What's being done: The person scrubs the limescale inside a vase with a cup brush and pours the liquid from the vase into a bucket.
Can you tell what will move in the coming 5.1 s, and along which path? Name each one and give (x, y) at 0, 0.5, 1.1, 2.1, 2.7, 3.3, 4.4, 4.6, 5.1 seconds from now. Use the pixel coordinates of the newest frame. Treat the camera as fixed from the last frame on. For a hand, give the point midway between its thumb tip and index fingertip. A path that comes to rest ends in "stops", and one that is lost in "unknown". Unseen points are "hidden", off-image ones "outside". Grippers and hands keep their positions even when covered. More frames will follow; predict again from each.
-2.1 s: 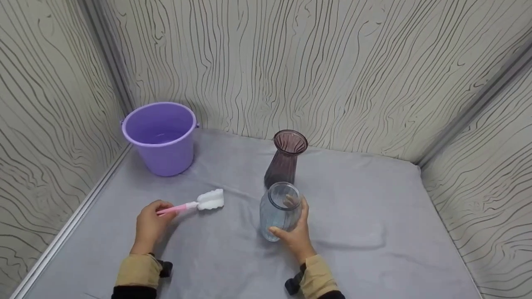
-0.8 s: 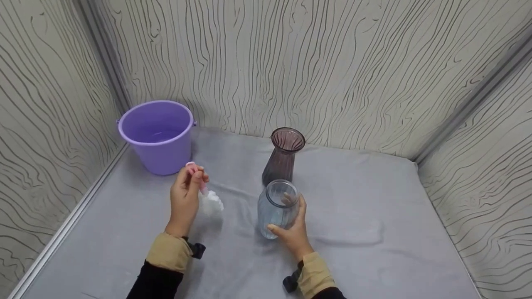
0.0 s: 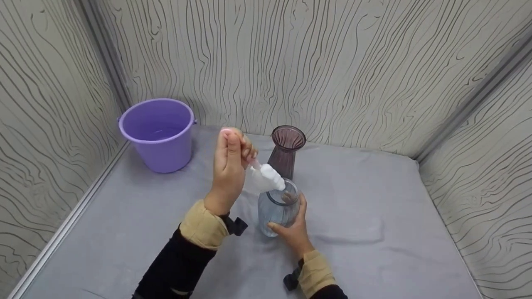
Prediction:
pink-handled sponge cup brush: (257, 166) (278, 181) (279, 188) (281, 200) (281, 206) (280, 211) stops
left hand: (246, 149) (281, 160) (291, 161) (302, 178) (299, 195) (298, 201) (297, 206) stops

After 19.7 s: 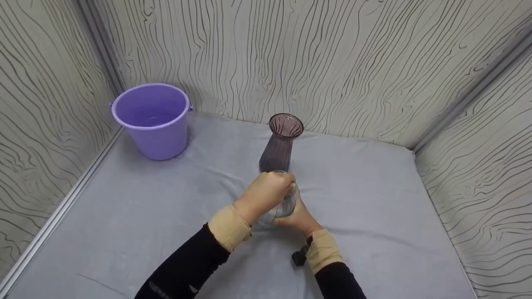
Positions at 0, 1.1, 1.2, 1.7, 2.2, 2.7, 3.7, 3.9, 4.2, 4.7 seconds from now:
pink-handled sponge cup brush: (278, 207) (277, 208) (277, 208) (277, 208) (278, 201) (278, 192) (275, 182) (276, 181) (276, 179) (272, 177)
left hand: (299, 191) (299, 194) (299, 194) (300, 192) (298, 181) (297, 171) (291, 162) (291, 161) (290, 158) (274, 152)

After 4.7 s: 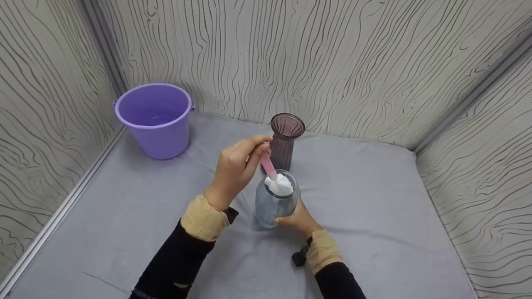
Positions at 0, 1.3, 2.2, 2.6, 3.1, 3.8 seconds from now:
pink-handled sponge cup brush: (274, 176) (266, 173) (266, 176) (260, 165) (250, 160) (238, 154)
left hand: (275, 151) (261, 143) (264, 143) (249, 134) (230, 128) (203, 128)

